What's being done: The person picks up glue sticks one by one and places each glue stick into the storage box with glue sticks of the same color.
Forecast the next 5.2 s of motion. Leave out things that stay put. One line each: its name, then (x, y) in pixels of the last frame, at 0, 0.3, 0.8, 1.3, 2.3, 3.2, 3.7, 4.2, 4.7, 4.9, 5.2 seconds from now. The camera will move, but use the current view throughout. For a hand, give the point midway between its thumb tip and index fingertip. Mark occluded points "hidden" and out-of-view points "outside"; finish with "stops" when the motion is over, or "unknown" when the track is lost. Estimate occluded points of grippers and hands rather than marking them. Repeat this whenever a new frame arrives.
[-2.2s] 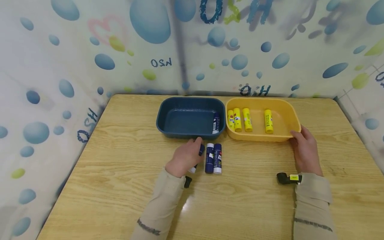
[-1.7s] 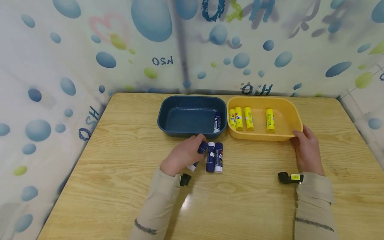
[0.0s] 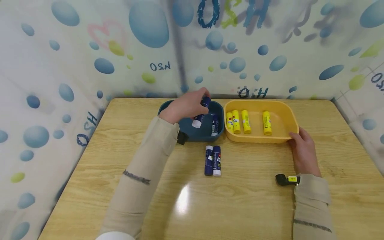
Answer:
dark blue glue stick: (201, 113) (198, 110) (200, 118) (204, 121) (206, 126) stops
left hand: (206, 104) (203, 102) (204, 108) (208, 112) (206, 118) (208, 116) (208, 117) (213, 118) (217, 127) (217, 132) (218, 137)

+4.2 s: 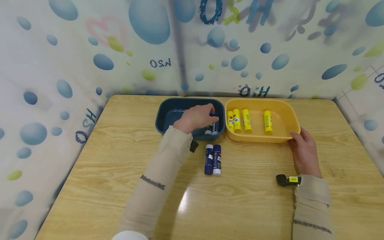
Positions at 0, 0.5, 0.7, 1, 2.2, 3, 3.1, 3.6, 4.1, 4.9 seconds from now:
dark blue glue stick: (209, 159) (209, 159) (209, 159) (209, 159) (209, 159) (209, 161) (209, 161) (204, 161) (204, 161) (207, 152)
left hand: (214, 116) (218, 126) (218, 131) (219, 136) (209, 148) (210, 151) (209, 151) (207, 152) (207, 152) (211, 144)

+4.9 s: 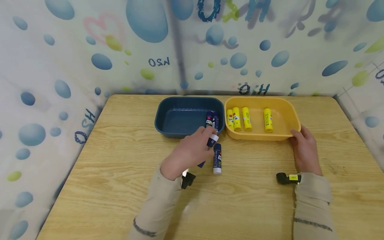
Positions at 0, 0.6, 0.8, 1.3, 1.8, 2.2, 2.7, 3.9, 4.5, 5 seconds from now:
dark blue glue stick: (207, 151) (202, 130) (202, 124) (201, 110) (201, 107) (199, 110) (199, 113) (201, 122) (201, 121) (197, 121)
left hand: (211, 143) (206, 122) (205, 117) (204, 103) (202, 102) (200, 104) (199, 107) (201, 112) (204, 109) (206, 112)

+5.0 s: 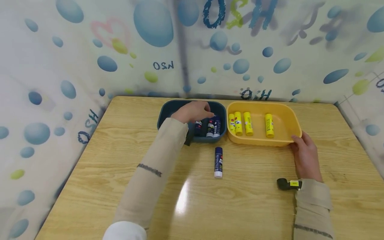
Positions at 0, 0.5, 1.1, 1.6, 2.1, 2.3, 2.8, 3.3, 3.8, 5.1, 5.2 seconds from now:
dark blue glue stick: (218, 162) (218, 162) (218, 162) (218, 162) (218, 162) (218, 162) (220, 164) (220, 162) (221, 161) (203, 136) (202, 133)
left hand: (208, 115) (214, 123) (216, 131) (219, 135) (223, 147) (222, 152) (222, 153) (218, 154) (220, 155) (207, 131) (206, 129)

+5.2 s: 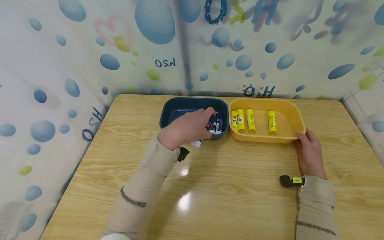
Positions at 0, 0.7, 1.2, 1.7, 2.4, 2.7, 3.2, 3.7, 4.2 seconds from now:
dark blue glue stick: (204, 130) (191, 109) (188, 109) (189, 116) (195, 120) (196, 120) (198, 123) stops
left hand: (208, 126) (198, 104) (191, 103) (190, 108) (196, 112) (197, 111) (197, 112) (200, 114) (200, 121)

